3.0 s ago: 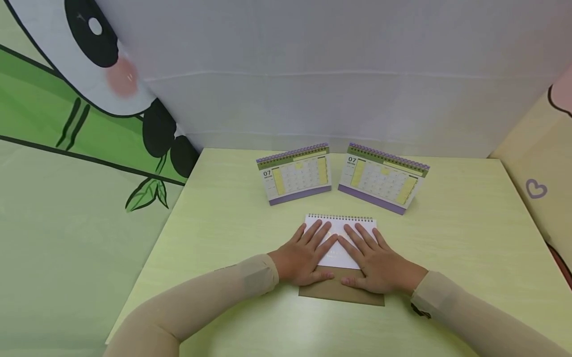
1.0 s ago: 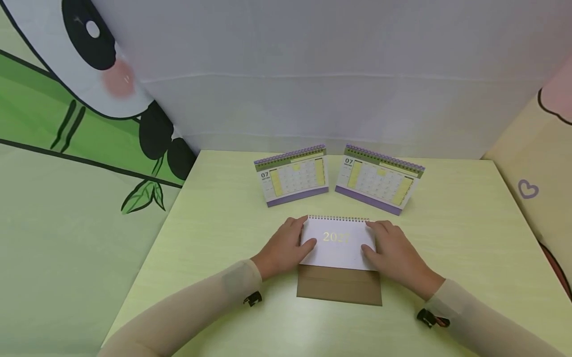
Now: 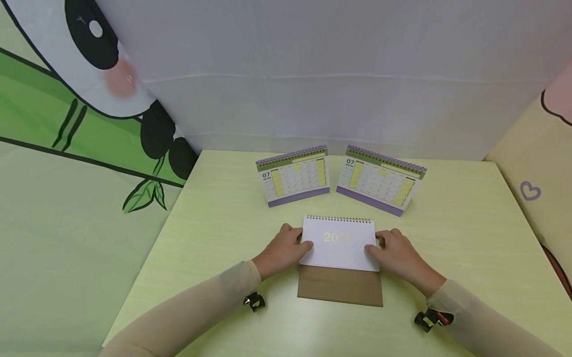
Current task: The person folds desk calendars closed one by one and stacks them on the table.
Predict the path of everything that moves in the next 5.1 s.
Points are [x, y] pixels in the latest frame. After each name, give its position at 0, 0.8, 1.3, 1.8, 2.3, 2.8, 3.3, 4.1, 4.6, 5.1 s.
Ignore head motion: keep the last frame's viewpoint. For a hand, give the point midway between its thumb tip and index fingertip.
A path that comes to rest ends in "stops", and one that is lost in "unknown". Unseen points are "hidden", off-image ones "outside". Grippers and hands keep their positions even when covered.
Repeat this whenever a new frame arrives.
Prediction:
white 2027 desk calendar with brown base: [340, 259] [340, 258] [340, 257] [341, 258] [344, 255] [344, 253] [343, 252] [336, 253] [330, 253] [323, 253]
left hand: [301, 238] [301, 235] [307, 237] [304, 238] [301, 233] [300, 231] [299, 229] [292, 230] [287, 229] [280, 229]
right hand: [363, 241] [364, 239] [367, 239] [370, 237] [373, 233] [373, 231] [372, 228] [365, 229] [361, 230] [353, 233]

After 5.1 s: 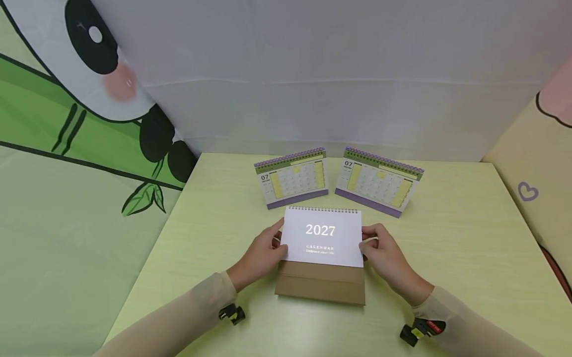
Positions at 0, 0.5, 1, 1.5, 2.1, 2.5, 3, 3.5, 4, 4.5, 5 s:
white 2027 desk calendar with brown base: [322, 255] [315, 254] [309, 253] [302, 253] [294, 254] [290, 255] [283, 256] [275, 256] [265, 256] stops
left hand: [278, 231] [271, 231] [267, 229] [261, 230] [254, 229] [250, 230] [244, 231] [235, 232] [229, 232] stops
right hand: [351, 235] [344, 236] [338, 237] [332, 238] [324, 239] [318, 240] [312, 241] [302, 243] [294, 245] [291, 245] [289, 247]

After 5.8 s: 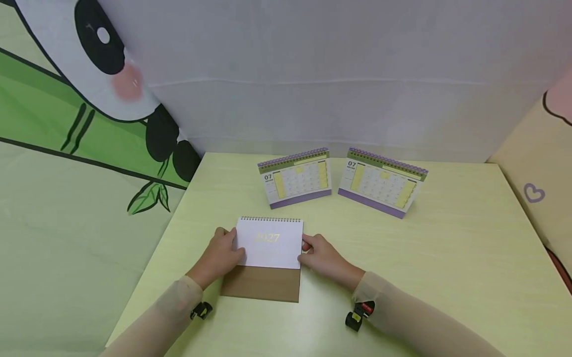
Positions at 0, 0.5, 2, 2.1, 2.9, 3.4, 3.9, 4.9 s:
left hand: [231, 237] [231, 238] [256, 225] [261, 223] [301, 203] [320, 189] [333, 176] [338, 176]
right hand: [292, 250] [292, 247] [312, 241] [316, 238] [369, 223] [401, 214] [410, 193] [405, 185]

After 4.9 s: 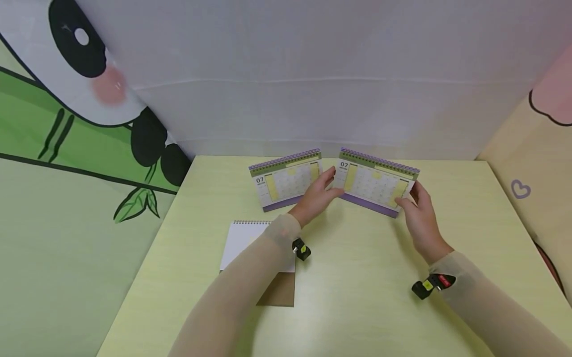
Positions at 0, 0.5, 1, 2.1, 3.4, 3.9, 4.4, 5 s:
right hand: [397, 185] [399, 184] [399, 183] [397, 178] [402, 174] [406, 170] [406, 164] [407, 161]

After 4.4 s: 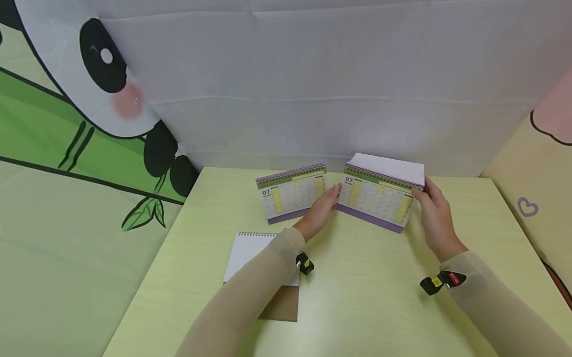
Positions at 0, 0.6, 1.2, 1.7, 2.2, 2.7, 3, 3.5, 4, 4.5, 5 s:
right hand: [410, 178] [411, 175] [412, 172] [411, 172] [410, 174] [411, 176] [411, 178] [411, 181] [411, 184] [410, 188] [422, 190]

